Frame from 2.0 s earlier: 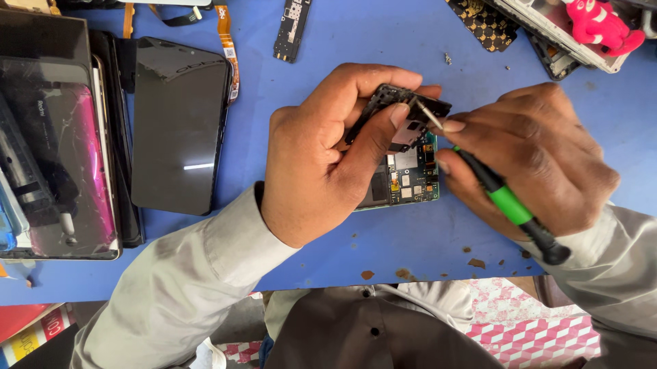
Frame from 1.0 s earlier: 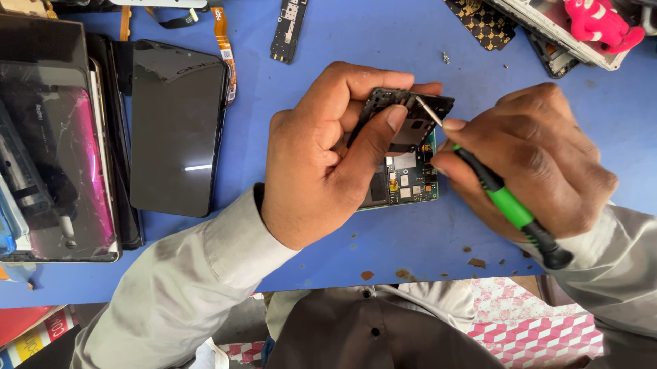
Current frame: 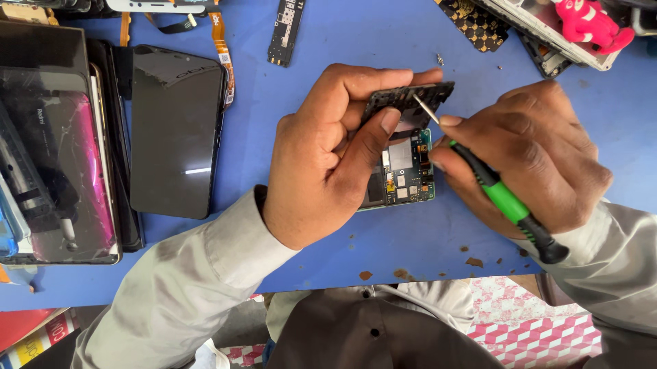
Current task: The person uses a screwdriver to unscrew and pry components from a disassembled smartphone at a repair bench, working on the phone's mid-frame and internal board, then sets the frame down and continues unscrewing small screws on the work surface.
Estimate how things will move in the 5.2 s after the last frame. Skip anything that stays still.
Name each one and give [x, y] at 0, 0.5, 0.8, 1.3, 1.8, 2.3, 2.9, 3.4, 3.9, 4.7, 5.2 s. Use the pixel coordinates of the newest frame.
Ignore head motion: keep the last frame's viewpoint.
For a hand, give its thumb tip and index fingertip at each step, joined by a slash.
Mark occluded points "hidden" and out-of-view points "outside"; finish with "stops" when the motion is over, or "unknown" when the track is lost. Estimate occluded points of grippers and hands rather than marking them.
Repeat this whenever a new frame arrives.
green and black screwdriver: [493, 188] [481, 197] [487, 192] [488, 189] [493, 192] [495, 190] [494, 185] [487, 191] [488, 192] [495, 191] [475, 185]
left hand: [393, 112]/[401, 87] [393, 119]/[397, 99] [394, 118]/[397, 99] [390, 121]/[394, 101] [390, 121]/[395, 98] [388, 119]/[395, 97] [389, 118]/[395, 96] [390, 118]/[394, 98] [388, 119]/[395, 96] [387, 119]/[393, 98] [379, 111]/[385, 93]
right hand: [420, 155]/[450, 129] [422, 160]/[452, 133] [417, 157]/[450, 130] [420, 158]/[452, 131] [432, 147]/[455, 132] [429, 146]/[451, 130] [423, 150]/[448, 126] [423, 151]/[452, 128] [414, 163]/[441, 128] [429, 142]/[449, 122] [414, 146]/[434, 114]

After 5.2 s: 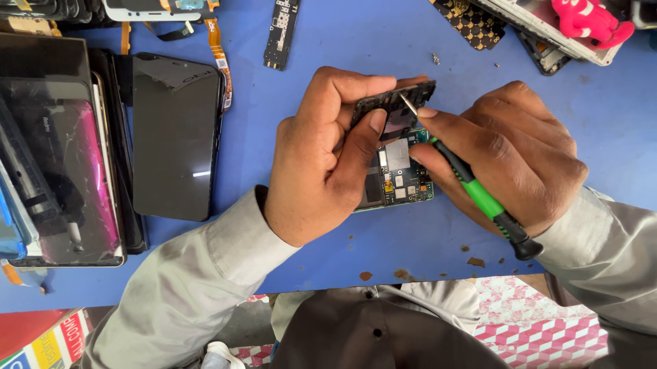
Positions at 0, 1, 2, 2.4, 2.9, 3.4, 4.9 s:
green and black screwdriver: [472, 184] [482, 196] [483, 194] [480, 199] [484, 192] [479, 191] [478, 190]
right hand: [411, 146]/[429, 114] [409, 162]/[434, 123] [414, 161]/[435, 122] [406, 180]/[429, 133] [410, 163]/[435, 120] [406, 188]/[430, 121] [412, 180]/[429, 121]

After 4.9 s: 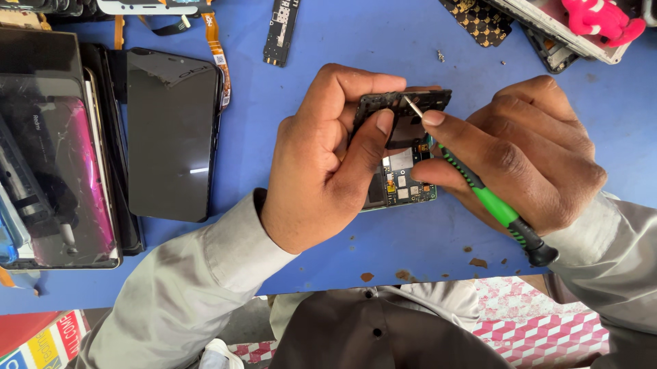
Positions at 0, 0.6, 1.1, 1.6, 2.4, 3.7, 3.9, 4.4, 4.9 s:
left hand: [383, 115]/[391, 94] [387, 112]/[395, 81] [389, 119]/[393, 98] [391, 117]/[394, 97] [389, 118]/[391, 98] [390, 116]/[394, 98] stops
right hand: [414, 180]/[434, 121] [414, 181]/[439, 122] [413, 174]/[433, 121] [414, 181]/[439, 122] [415, 184]/[439, 123] [417, 194]/[436, 127] [417, 194]/[435, 127] [415, 197]/[439, 127] [417, 200]/[441, 129]

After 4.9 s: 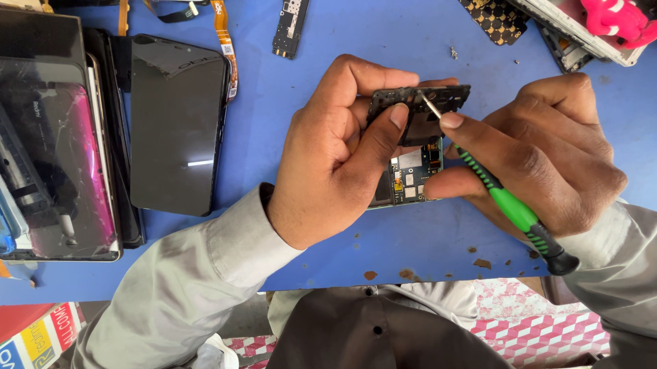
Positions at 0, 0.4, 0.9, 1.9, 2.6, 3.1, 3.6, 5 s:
black plastic phone mid-frame cover: [419, 114] [416, 110] [421, 116] [419, 111] [414, 101] [349, 39] [358, 49] [434, 101]
green and black screwdriver: [501, 193] [502, 191] [516, 187] [532, 186] [557, 178] [579, 144] [616, 154] [621, 159]
left hand: [401, 113]/[406, 95] [395, 112]/[405, 88] [397, 116]/[406, 89] [401, 112]/[405, 94] [397, 102]/[400, 83] [333, 36]/[328, 16] [337, 32]/[341, 12] [401, 109]/[432, 54]
right hand: [423, 199]/[451, 126] [422, 201]/[451, 125] [430, 202]/[456, 127] [449, 206]/[469, 132] [465, 159]/[483, 125] [512, 90]/[500, 78] [610, 107]/[517, 53] [574, 82]/[596, 69]

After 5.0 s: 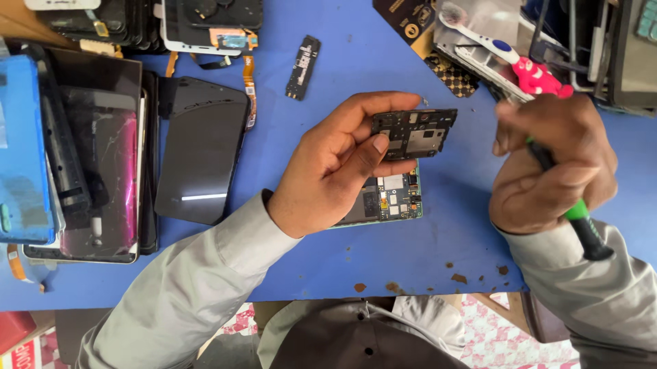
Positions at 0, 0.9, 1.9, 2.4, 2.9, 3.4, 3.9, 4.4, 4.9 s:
black plastic phone mid-frame cover: [413, 134] [402, 133] [405, 140] [406, 140] [406, 138] [397, 138] [402, 145] [402, 142] [397, 141]
green and black screwdriver: [560, 184] [481, 201] [477, 196] [488, 186] [481, 194] [470, 196] [479, 200] [478, 195] [477, 193]
left hand: [387, 140]/[410, 100] [382, 143]/[403, 116] [384, 147]/[401, 123] [388, 146]/[406, 121] [378, 154]/[402, 122] [374, 145]/[393, 119] [381, 148]/[400, 125] [380, 150]/[401, 124] [377, 142]/[395, 120]
right hand: [519, 125]/[534, 116] [429, 172]/[452, 161] [427, 170]/[451, 157] [438, 161]/[457, 150] [424, 163]/[449, 152] [423, 165]/[449, 156] [425, 177]/[454, 161] [423, 165]/[451, 154] [425, 161]/[457, 153]

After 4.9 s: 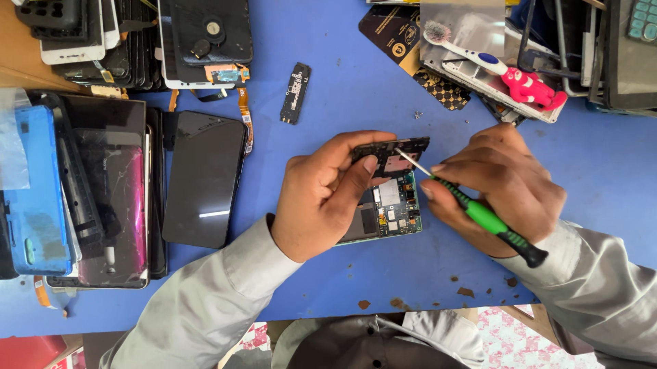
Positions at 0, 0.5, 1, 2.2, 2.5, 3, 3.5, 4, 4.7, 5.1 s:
green and black screwdriver: [473, 207] [470, 207] [469, 212] [473, 204] [472, 206] [470, 211] [478, 210] [478, 203] [484, 186] [485, 183]
left hand: [372, 159]/[389, 136] [371, 156]/[387, 130] [376, 166]/[396, 135] [375, 160]/[391, 130] [377, 159]/[393, 132] [379, 158]/[396, 134] [383, 159]/[394, 134] [380, 156]/[391, 139] [373, 149]/[385, 134] [376, 147]/[388, 132]
right hand: [421, 176]/[450, 168] [415, 188]/[447, 169] [422, 182]/[448, 176] [409, 193]/[442, 171] [411, 192]/[442, 169] [410, 195]/[435, 171] [415, 186]/[443, 168] [416, 179]/[439, 161] [421, 167]/[440, 155] [422, 164]/[440, 156]

